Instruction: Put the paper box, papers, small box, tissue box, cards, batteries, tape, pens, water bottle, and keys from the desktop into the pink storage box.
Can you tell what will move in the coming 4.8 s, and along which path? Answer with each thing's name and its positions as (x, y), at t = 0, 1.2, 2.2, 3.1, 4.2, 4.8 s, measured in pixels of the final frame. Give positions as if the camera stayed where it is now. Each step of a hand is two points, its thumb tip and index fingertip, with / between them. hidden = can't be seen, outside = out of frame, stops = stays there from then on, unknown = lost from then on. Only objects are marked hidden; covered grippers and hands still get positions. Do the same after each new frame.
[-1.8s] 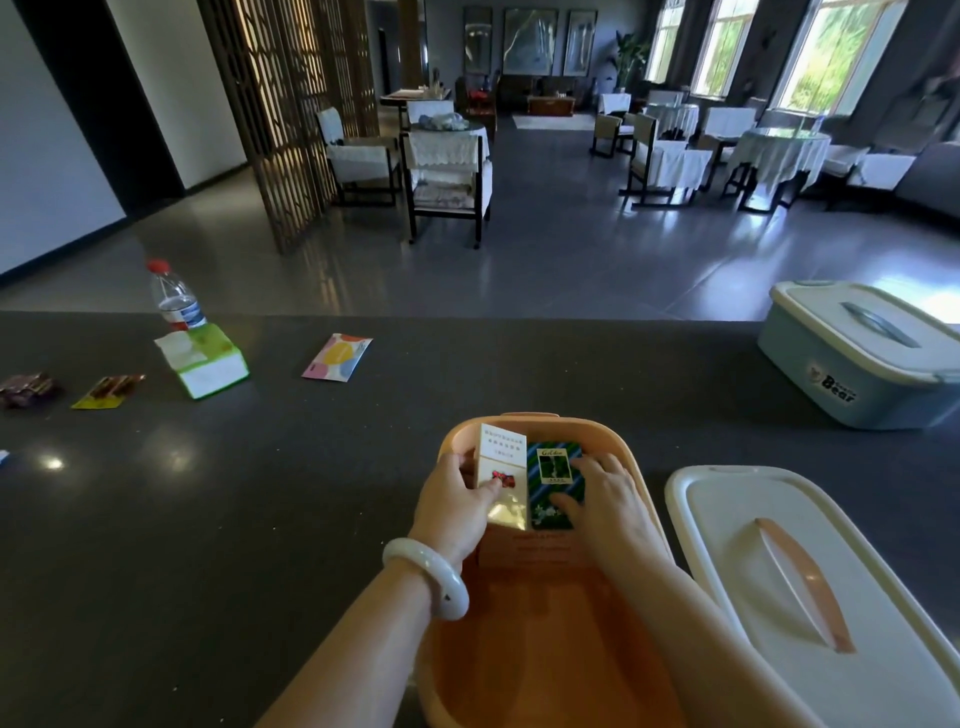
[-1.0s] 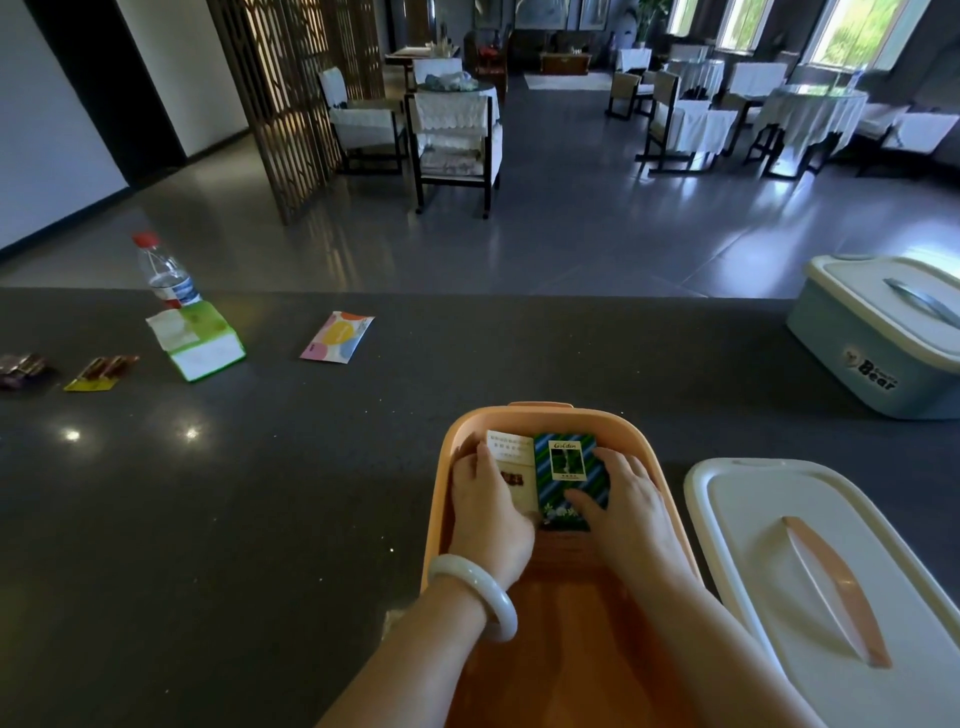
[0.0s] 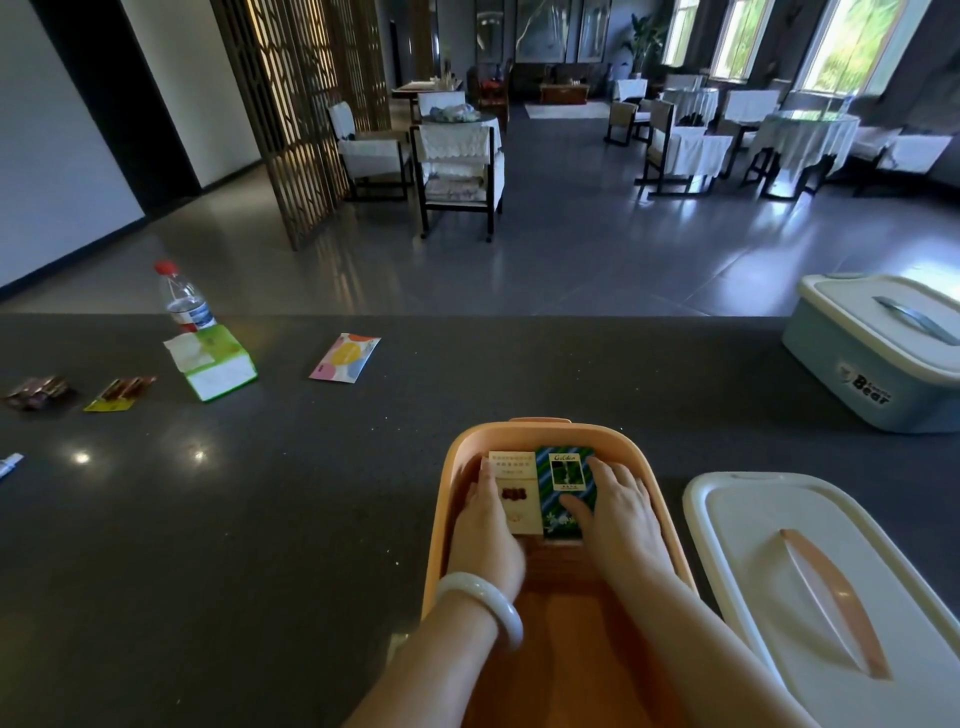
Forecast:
green tissue pack: (211, 363) (211, 363) (211, 363) (211, 363) (210, 374) (207, 393)
flat pink and yellow packet: (345, 357) (345, 357) (345, 357) (345, 357) (318, 374) (322, 405)
left hand: (505, 521)/(481, 445) (509, 517)/(511, 449) (255, 564)/(257, 467) (163, 481)/(160, 406) (245, 394)/(241, 370) (243, 390)/(170, 374)
right hand: (565, 490)/(591, 442) (563, 485)/(578, 450) (370, 495)/(338, 449) (265, 450)/(283, 414) (292, 396)/(320, 360) (298, 408)/(352, 379)

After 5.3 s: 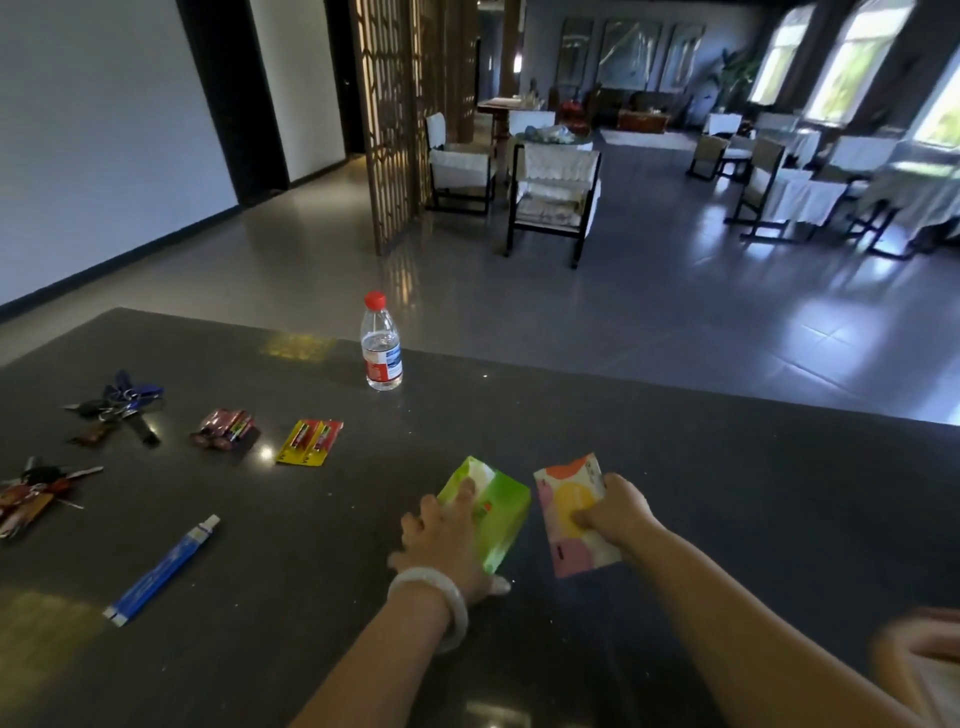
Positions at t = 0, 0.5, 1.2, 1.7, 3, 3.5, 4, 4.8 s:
green tissue pack: (485, 510) (603, 545) outside outside outside outside outside outside
flat pink and yellow packet: (576, 515) (750, 543) outside outside outside outside outside outside
left hand: (510, 582)/(469, 477) (620, 624)/(575, 488) outside outside outside unknown
right hand: (573, 516)/(591, 494) (758, 545)/(776, 521) outside outside outside unknown

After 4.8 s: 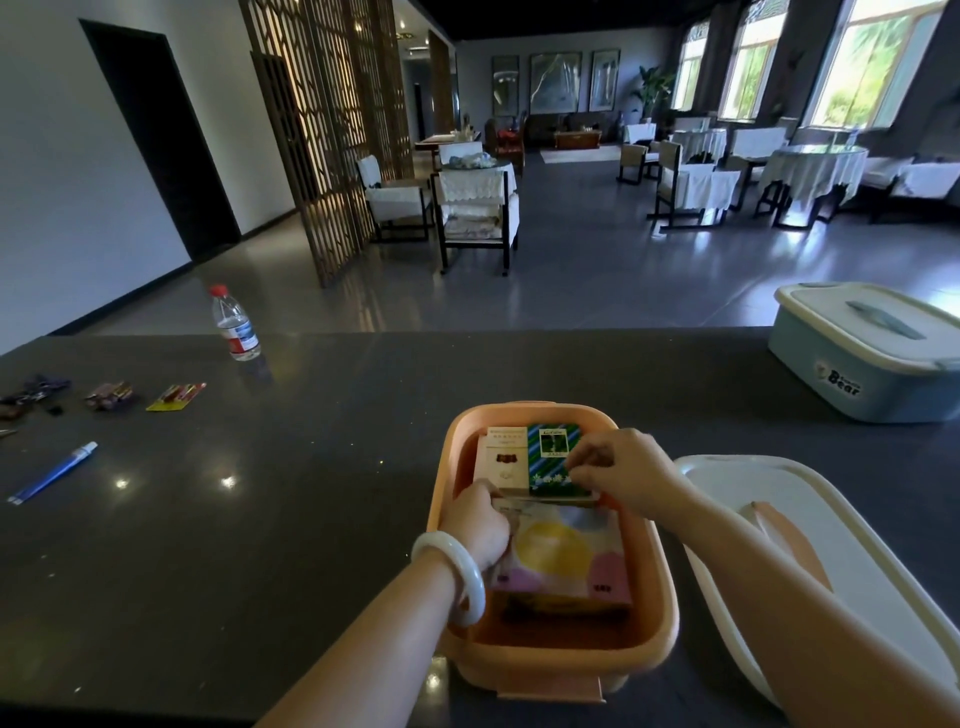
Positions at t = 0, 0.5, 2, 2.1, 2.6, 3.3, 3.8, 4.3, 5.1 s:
left hand: (502, 511)/(511, 495) (516, 527)/(508, 510) (509, 518)/(477, 489) (513, 519)/(478, 490) (534, 533)/(517, 530) (510, 508)/(492, 479) (368, 514)/(371, 490) (160, 551)/(151, 513) (41, 501)/(24, 472)
right hand: (570, 472)/(566, 463) (586, 471)/(576, 454) (592, 472)/(579, 457) (591, 471)/(578, 456) (591, 472)/(577, 458) (590, 471)/(578, 457) (510, 463)/(498, 452) (247, 493)/(243, 463) (103, 471)/(120, 442)

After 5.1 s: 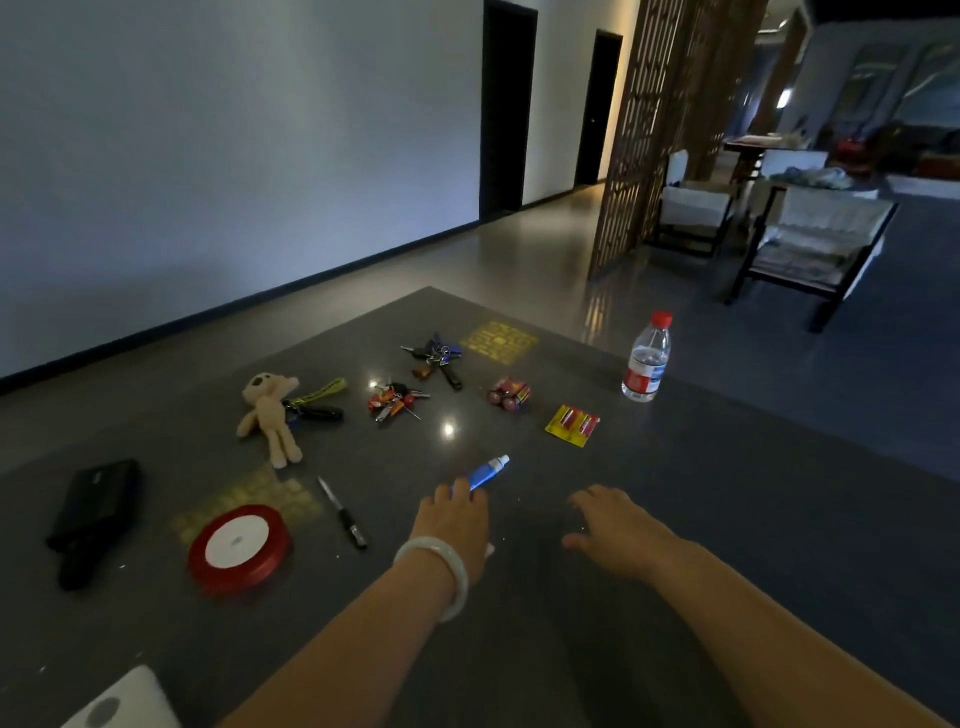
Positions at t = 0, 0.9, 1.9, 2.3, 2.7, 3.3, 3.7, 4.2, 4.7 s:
dark red shrink-wrapped battery pack: (509, 393) (517, 392) (701, 646) outside outside hidden hidden outside outside
batteries on yellow card: (571, 425) (566, 428) outside outside outside hidden hidden outside outside
left hand: (493, 539)/(478, 488) (524, 410)/(522, 382) (723, 693)/(706, 616) outside outside unknown
right hand: (559, 538)/(564, 493) (551, 441)/(566, 404) outside/(777, 651) outside outside unknown

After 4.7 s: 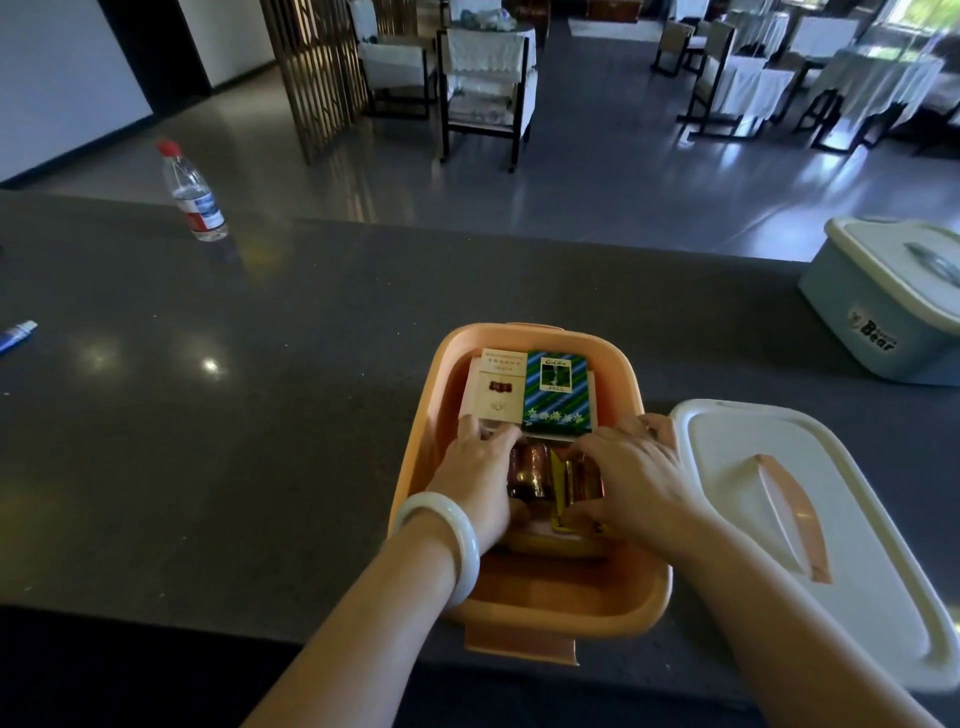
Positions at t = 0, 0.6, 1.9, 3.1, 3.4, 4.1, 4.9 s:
left hand: (493, 488)/(526, 426) (509, 491)/(527, 423) (488, 475)/(525, 409) outside outside outside outside
right hand: (558, 505)/(563, 453) (560, 504)/(562, 455) (557, 497)/(561, 455) outside outside outside outside

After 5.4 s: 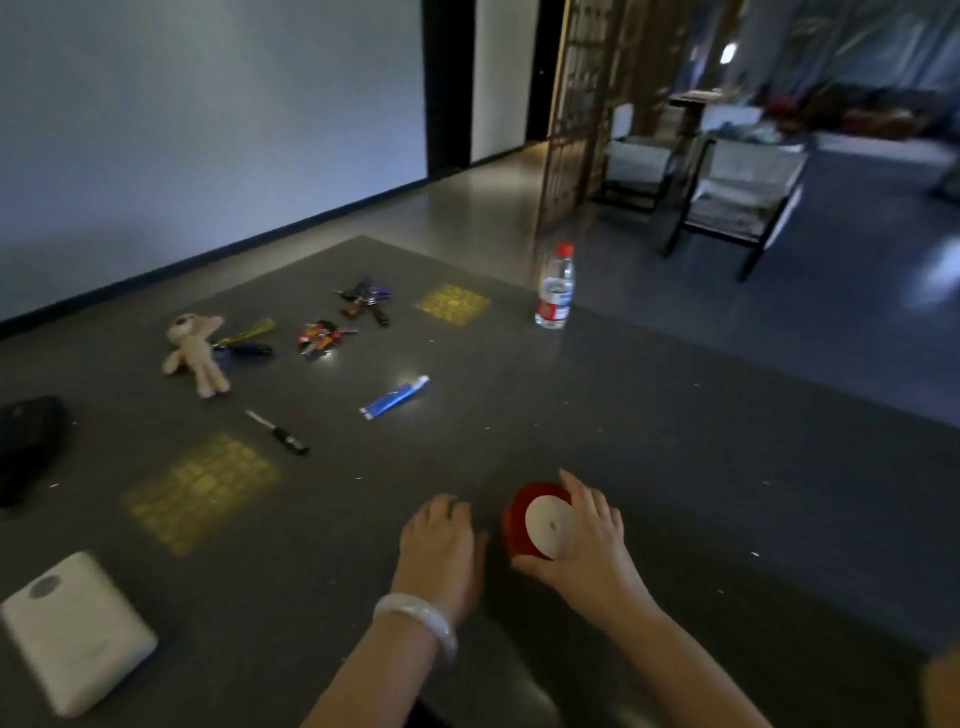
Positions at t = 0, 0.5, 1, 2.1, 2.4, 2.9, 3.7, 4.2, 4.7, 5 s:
red tape roll with white center: (546, 524) outside outside outside outside outside outside hidden hidden hidden
left hand: (486, 526)/(472, 495) (937, 619)/(916, 599) outside outside outside outside outside/(931, 622) (592, 587)/(573, 571) (341, 458)/(337, 453) (259, 453)/(289, 403)
right hand: (512, 554)/(565, 461) (945, 690)/outside outside outside outside outside outside (684, 587)/(656, 525) (427, 444)/(426, 401) (395, 415)/(383, 377)

